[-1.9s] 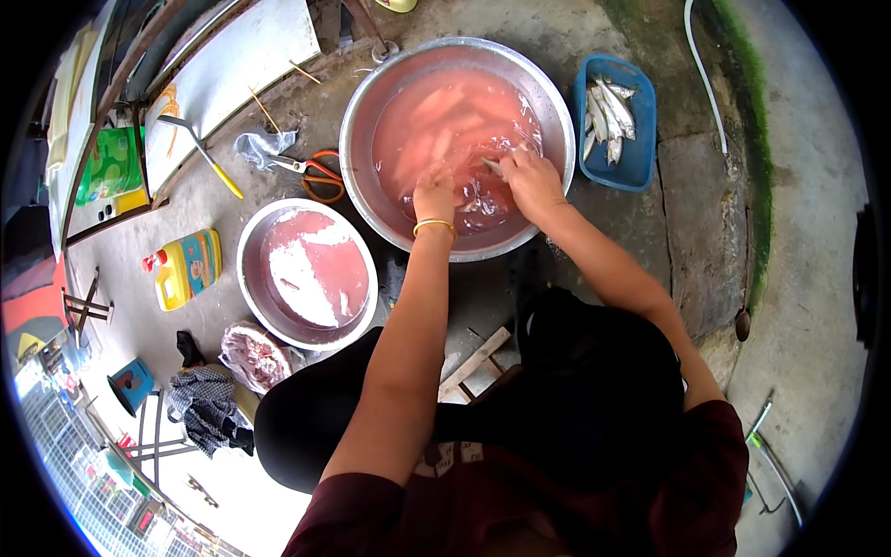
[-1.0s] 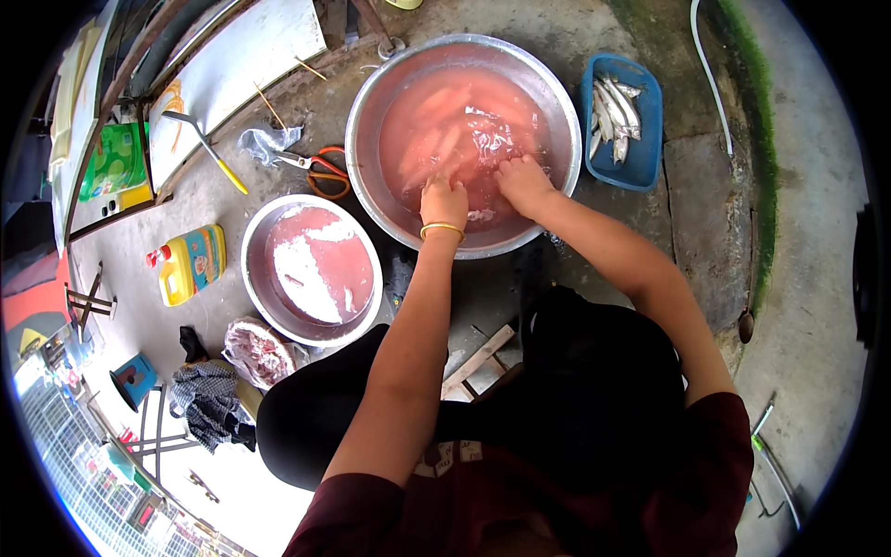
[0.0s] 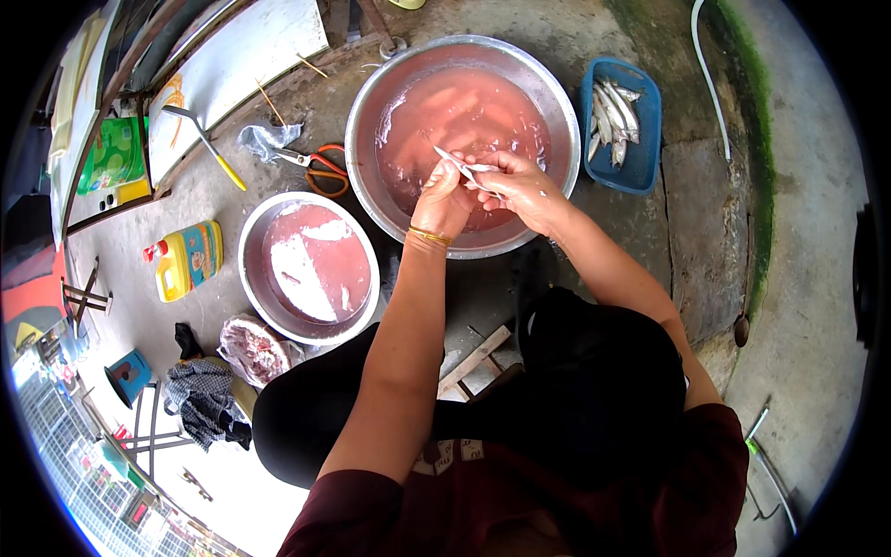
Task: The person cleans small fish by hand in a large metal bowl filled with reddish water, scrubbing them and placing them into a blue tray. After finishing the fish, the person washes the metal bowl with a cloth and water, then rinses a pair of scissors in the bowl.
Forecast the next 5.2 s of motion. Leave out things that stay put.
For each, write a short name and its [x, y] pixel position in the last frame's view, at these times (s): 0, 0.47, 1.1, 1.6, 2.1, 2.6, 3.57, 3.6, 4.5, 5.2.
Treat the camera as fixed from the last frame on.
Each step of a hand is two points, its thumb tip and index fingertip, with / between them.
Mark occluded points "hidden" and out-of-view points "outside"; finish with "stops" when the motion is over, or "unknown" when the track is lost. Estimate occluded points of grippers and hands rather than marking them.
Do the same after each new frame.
small silver fish: [464, 168] [504, 153] hidden hidden hidden hidden hidden hidden hidden hidden
small silver fish: hidden hidden hidden hidden [500, 148] [465, 160] [481, 168] [482, 168] [622, 96] [622, 96]
left hand: [448, 162]/[465, 155] [461, 179]/[460, 170] [440, 181]/[440, 166] [442, 178]/[441, 164] [456, 174]/[456, 165] [447, 156]/[456, 153] [473, 164]/[480, 158] [474, 165]/[480, 158] [456, 182]/[452, 168] [476, 162]/[478, 152]
right hand: [478, 171]/[472, 171] [513, 174]/[511, 170] [548, 147]/[545, 138] [519, 222]/[517, 215] [507, 150]/[507, 143] [497, 158]/[473, 162] [492, 164]/[488, 172] [492, 163]/[489, 172] [512, 180]/[504, 174] [486, 143]/[487, 150]

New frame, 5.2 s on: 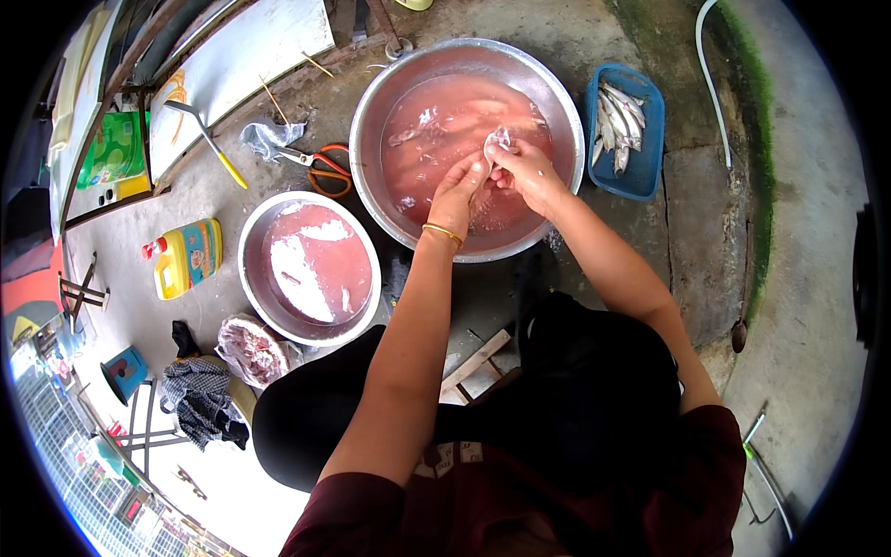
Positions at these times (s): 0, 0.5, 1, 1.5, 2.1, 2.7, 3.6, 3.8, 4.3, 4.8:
small silver fish: [493, 150] [489, 171] [488, 177] [628, 101] [643, 113] stops
small silver fish: hidden hidden hidden hidden hidden [501, 183] [464, 151] [463, 148] [463, 154] [472, 167]
left hand: [479, 165]/[481, 156] [475, 175]/[478, 163] [487, 173]/[493, 172] [432, 178]/[432, 166] [436, 186]/[433, 171] [466, 184]/[473, 162] [460, 161]/[474, 155] [466, 162]/[480, 157] [473, 163]/[473, 156] [485, 174]/[489, 164]
right hand: [490, 146]/[490, 154] [503, 174]/[501, 168] [493, 171]/[494, 176] [632, 111]/[637, 95] [489, 194]/[490, 171] [479, 180]/[474, 183] [486, 164]/[478, 170] [487, 175]/[481, 174] [494, 181]/[494, 172] [500, 172]/[503, 168]

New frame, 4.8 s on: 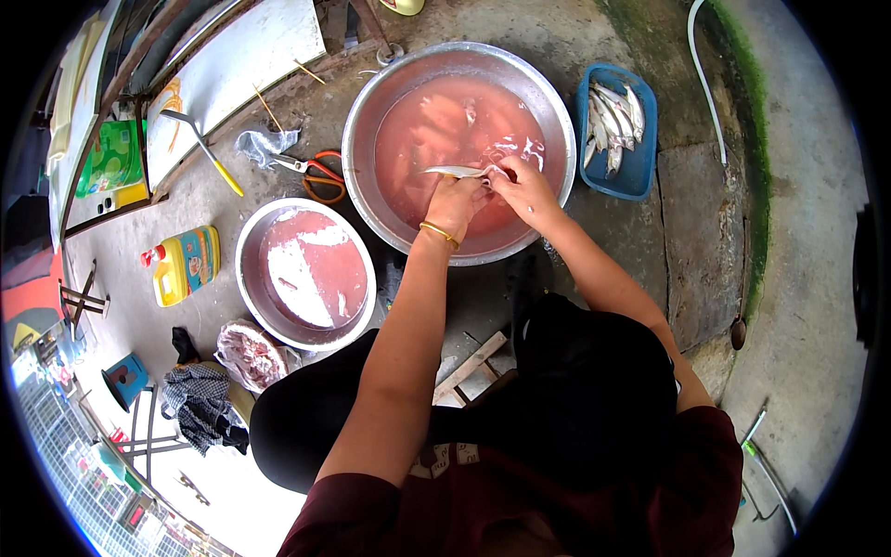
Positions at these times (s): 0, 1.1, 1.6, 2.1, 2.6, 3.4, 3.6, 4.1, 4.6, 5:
small silver fish: [464, 171] [549, 128] hidden hidden hidden hidden hidden hidden hidden hidden
small silver fish: hidden hidden hidden hidden hidden [444, 180] [454, 185] [434, 178] [443, 189] [501, 161]
left hand: [477, 177]/[481, 167] [454, 146]/[448, 149] [412, 132]/[428, 117] [423, 171]/[433, 164] [432, 214]/[439, 210] [436, 169]/[448, 170] [443, 169]/[456, 174] [406, 159]/[428, 157] [426, 166]/[440, 167] [439, 192]/[438, 179]
right hand: [492, 176]/[495, 171] [561, 134]/[568, 119] [567, 127]/[564, 100] [505, 149]/[504, 153] [481, 214]/[475, 200] [452, 191]/[438, 191] [455, 168]/[443, 184] [459, 194]/[432, 180] [453, 180]/[447, 187] [503, 173]/[504, 164]

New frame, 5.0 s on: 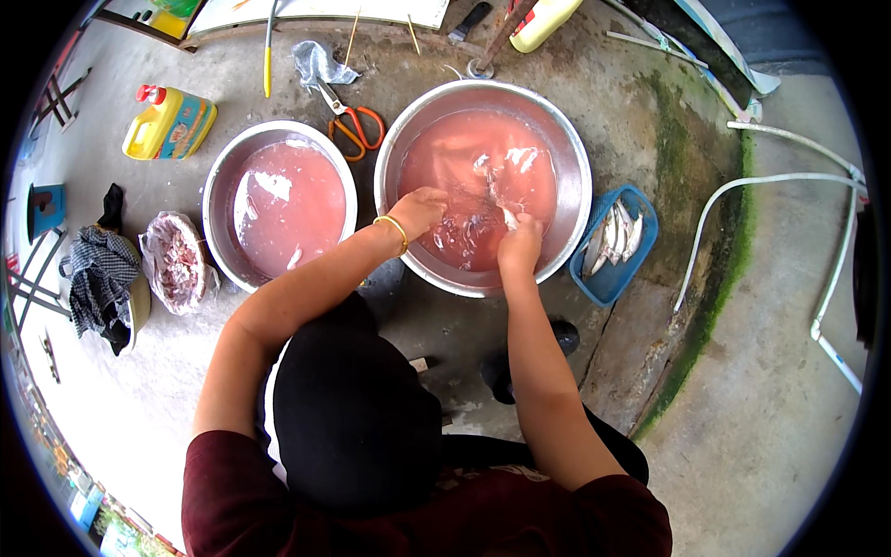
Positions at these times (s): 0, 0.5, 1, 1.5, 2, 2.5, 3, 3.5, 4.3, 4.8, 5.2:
small silver fish: [507, 214] [471, 216] hidden hidden hidden hidden hidden hidden hidden hidden hidden
small silver fish: hidden hidden hidden hidden [472, 229] [484, 230] [478, 187] [473, 182] [466, 196] [563, 204] [625, 213]
left hand: [445, 210]/[448, 197] [443, 215]/[453, 202] [426, 220]/[439, 207] [430, 222]/[440, 209] [466, 210]/[473, 203] [465, 234]/[482, 221] [471, 201]/[479, 200] [466, 204]/[481, 205] [463, 194]/[477, 197] [453, 230]/[461, 198] [436, 227]/[448, 202]
right hand: [502, 224]/[507, 218] [474, 216]/[477, 208] [553, 216]/[554, 213] [482, 235]/[483, 234] [468, 220]/[463, 227] [501, 200]/[494, 222] [543, 194]/[535, 190] [479, 216]/[472, 206] [481, 211]/[480, 215] [501, 232]/[498, 224] [631, 236]/[641, 225]

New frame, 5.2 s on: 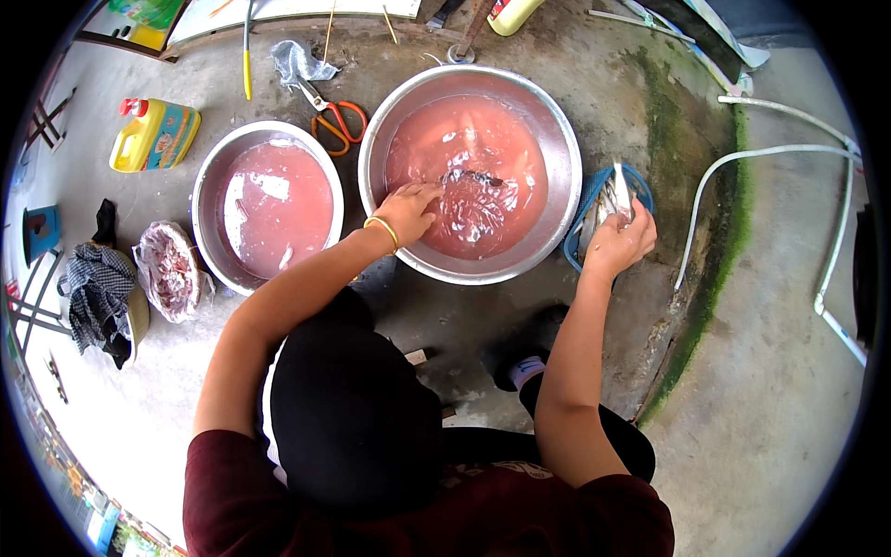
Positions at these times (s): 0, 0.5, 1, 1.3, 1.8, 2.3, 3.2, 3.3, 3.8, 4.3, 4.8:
small silver fish: [621, 192] [629, 216] [629, 216] [629, 216] [629, 216] [629, 216] [629, 216] [629, 216] hidden hidden hidden
small silver fish: hidden hidden [473, 188] [450, 197] [434, 196] [438, 200] [478, 202] [481, 201] [547, 185] hidden hidden
left hand: [429, 216]/[440, 190] [429, 215]/[440, 199] [449, 197]/[454, 183] [432, 187]/[440, 178] [433, 194]/[443, 192] [435, 199]/[445, 200] [437, 195]/[444, 186] [439, 199]/[444, 187] [440, 206]/[447, 206] [433, 204]/[441, 193] [440, 187]/[446, 188]
right hand: [628, 216]/[637, 204] [492, 195]/[498, 173] [495, 191]/[489, 184] [463, 209]/[455, 201] [460, 208]/[457, 209] [460, 218]/[453, 209] [492, 214]/[495, 209] [483, 215]/[483, 209] [562, 207]/[561, 194] [499, 208]/[500, 201] [453, 203]/[446, 201]

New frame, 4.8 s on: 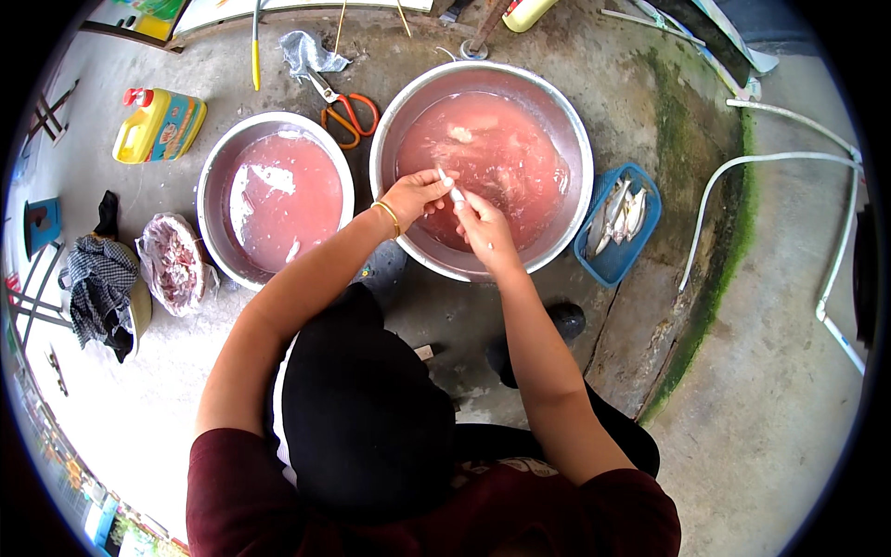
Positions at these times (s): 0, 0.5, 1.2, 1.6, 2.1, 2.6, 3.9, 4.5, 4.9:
small silver fish: [451, 189] [455, 208] [497, 202] [504, 189] hidden hidden hidden hidden hidden
left hand: [449, 183]/[455, 184] [444, 185]/[452, 193] [449, 194]/[456, 176] [448, 209]/[459, 199] [447, 200]/[457, 186] [442, 194]/[448, 182] [440, 193]/[444, 178] [461, 210]/[473, 202] [457, 199]/[465, 193]
right hand: [463, 200]/[455, 197] [463, 208]/[456, 210] [499, 203]/[500, 204] [526, 199]/[526, 188] [487, 223]/[486, 211] [453, 220]/[452, 200] [474, 227]/[477, 219] [486, 199]/[473, 204] [495, 224]/[483, 203]

